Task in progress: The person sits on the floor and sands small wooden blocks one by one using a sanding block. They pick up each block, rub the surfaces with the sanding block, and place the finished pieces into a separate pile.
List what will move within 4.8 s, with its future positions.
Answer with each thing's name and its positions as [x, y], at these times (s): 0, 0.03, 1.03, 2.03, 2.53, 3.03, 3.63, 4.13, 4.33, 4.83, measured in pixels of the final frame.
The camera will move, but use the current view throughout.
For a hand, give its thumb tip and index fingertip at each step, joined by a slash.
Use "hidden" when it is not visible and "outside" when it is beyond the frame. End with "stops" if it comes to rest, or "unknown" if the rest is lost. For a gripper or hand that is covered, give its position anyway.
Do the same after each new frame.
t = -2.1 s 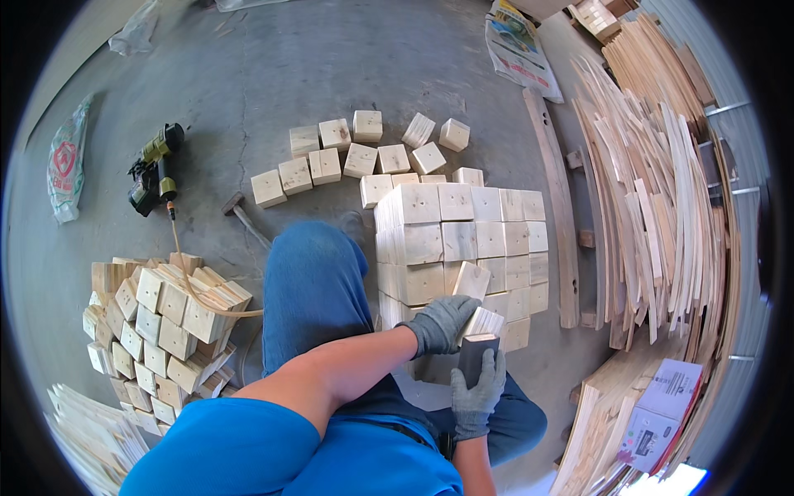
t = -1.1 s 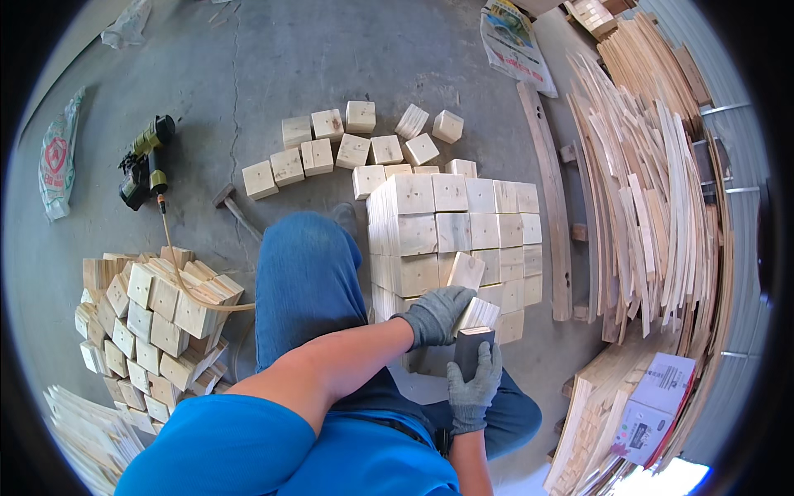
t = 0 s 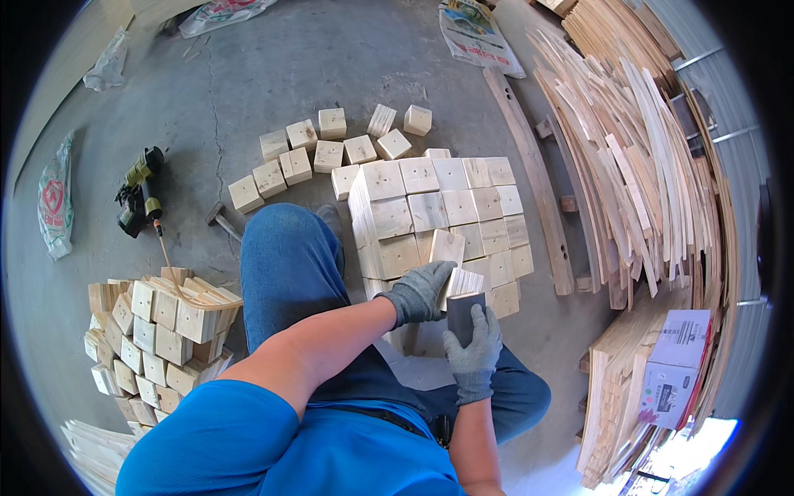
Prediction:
dark gray sanding block: [466, 317] [466, 314] [473, 302] [478, 291] [477, 292] [475, 277] [461, 323] [476, 256] [469, 277] [463, 301]
right hand: [449, 336]/[479, 306] [451, 331]/[480, 302] [455, 320]/[484, 291] [461, 308]/[490, 280] [460, 310]/[489, 281] [460, 294]/[488, 267] [443, 339]/[473, 310] [461, 273]/[488, 248] [454, 296]/[483, 269] [447, 320]/[475, 290]

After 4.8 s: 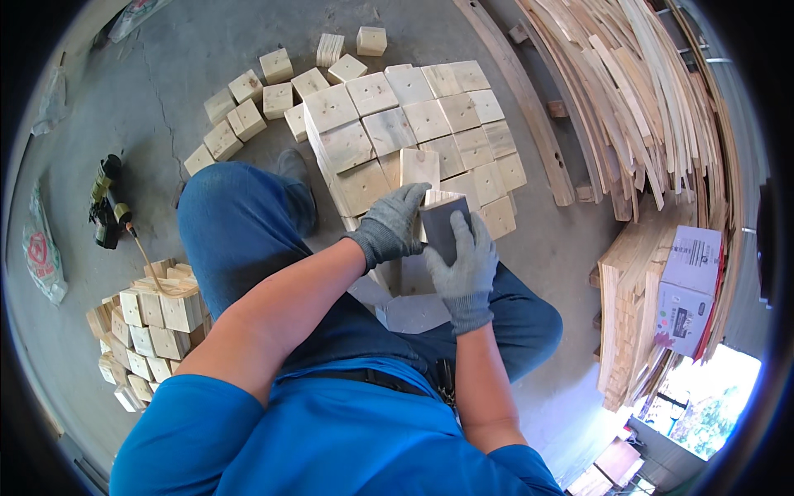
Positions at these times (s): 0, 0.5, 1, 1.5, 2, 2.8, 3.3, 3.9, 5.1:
dark gray sanding block: [445, 227] [448, 216] [453, 212] [453, 235] [465, 197] [484, 235] [491, 234] [482, 234] [476, 243]
small layered wooden block: [434, 205] [429, 214] [431, 216] [440, 210] [434, 215] [428, 207] [427, 202] [432, 233] [426, 216]
left hand: [427, 242]/[425, 186] [428, 242]/[426, 186] [426, 242]/[425, 185] [427, 243]/[426, 186] [425, 241]/[425, 184] [413, 240]/[410, 167] [413, 231]/[421, 167] [411, 255]/[436, 205] [401, 249]/[406, 178]
right hand: [432, 251]/[457, 213] [433, 240]/[461, 203] [440, 233]/[466, 197] [436, 260]/[465, 223] [451, 216]/[479, 183] [468, 249]/[498, 234] [475, 247]/[503, 233] [466, 249]/[495, 233] [459, 261]/[492, 239]

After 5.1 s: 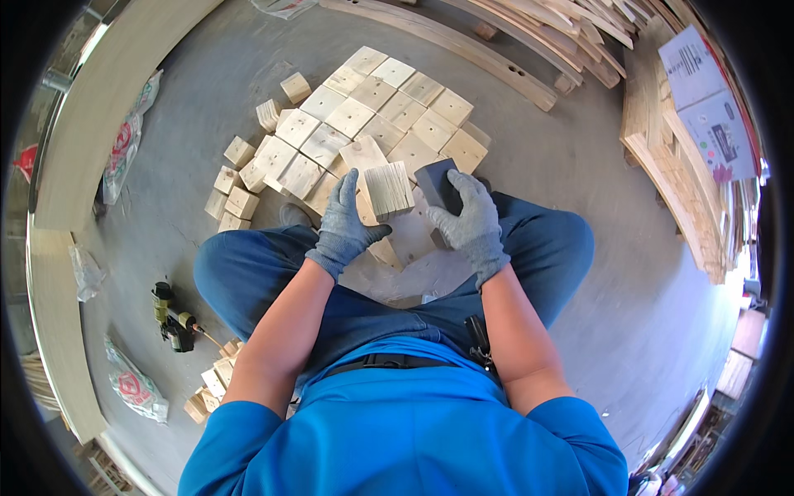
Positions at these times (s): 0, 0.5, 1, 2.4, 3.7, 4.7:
dark gray sanding block: [438, 186] [407, 191] [413, 182] [389, 160] [403, 200] [417, 212]
left hand: [386, 230]/[351, 172] [399, 222]/[374, 172] [401, 222]/[378, 173] stops
right hand: [432, 210]/[452, 174] [409, 217]/[412, 175] [413, 209]/[418, 165] [390, 185]/[394, 144] [407, 229]/[406, 184] [421, 239]/[418, 193]

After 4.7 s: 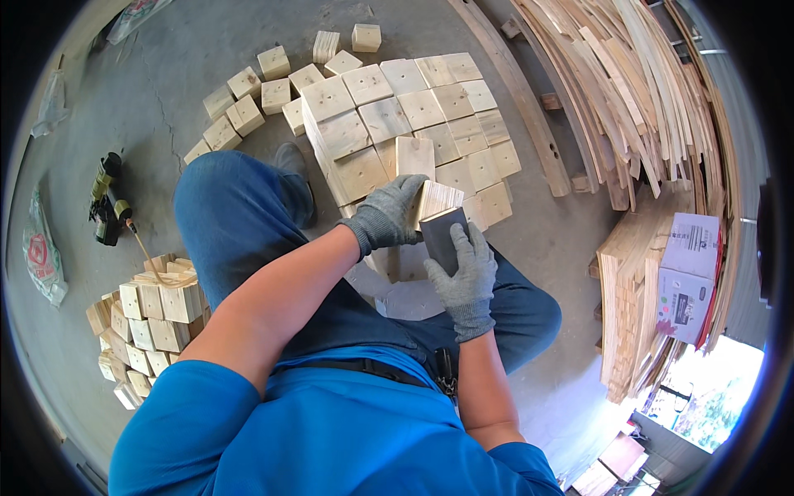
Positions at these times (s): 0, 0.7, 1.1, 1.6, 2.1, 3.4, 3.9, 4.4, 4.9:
dark gray sanding block: [444, 238] [454, 220] [458, 207] [460, 228] [464, 187] [455, 219] [455, 191] [452, 226] [457, 186]
right hand: [432, 263]/[457, 223] [440, 241]/[468, 205] [445, 228]/[471, 194] [443, 249]/[474, 216] [450, 207]/[477, 175] [442, 241]/[470, 207] [443, 213]/[468, 181] [438, 249]/[466, 214] [444, 208]/[471, 176]

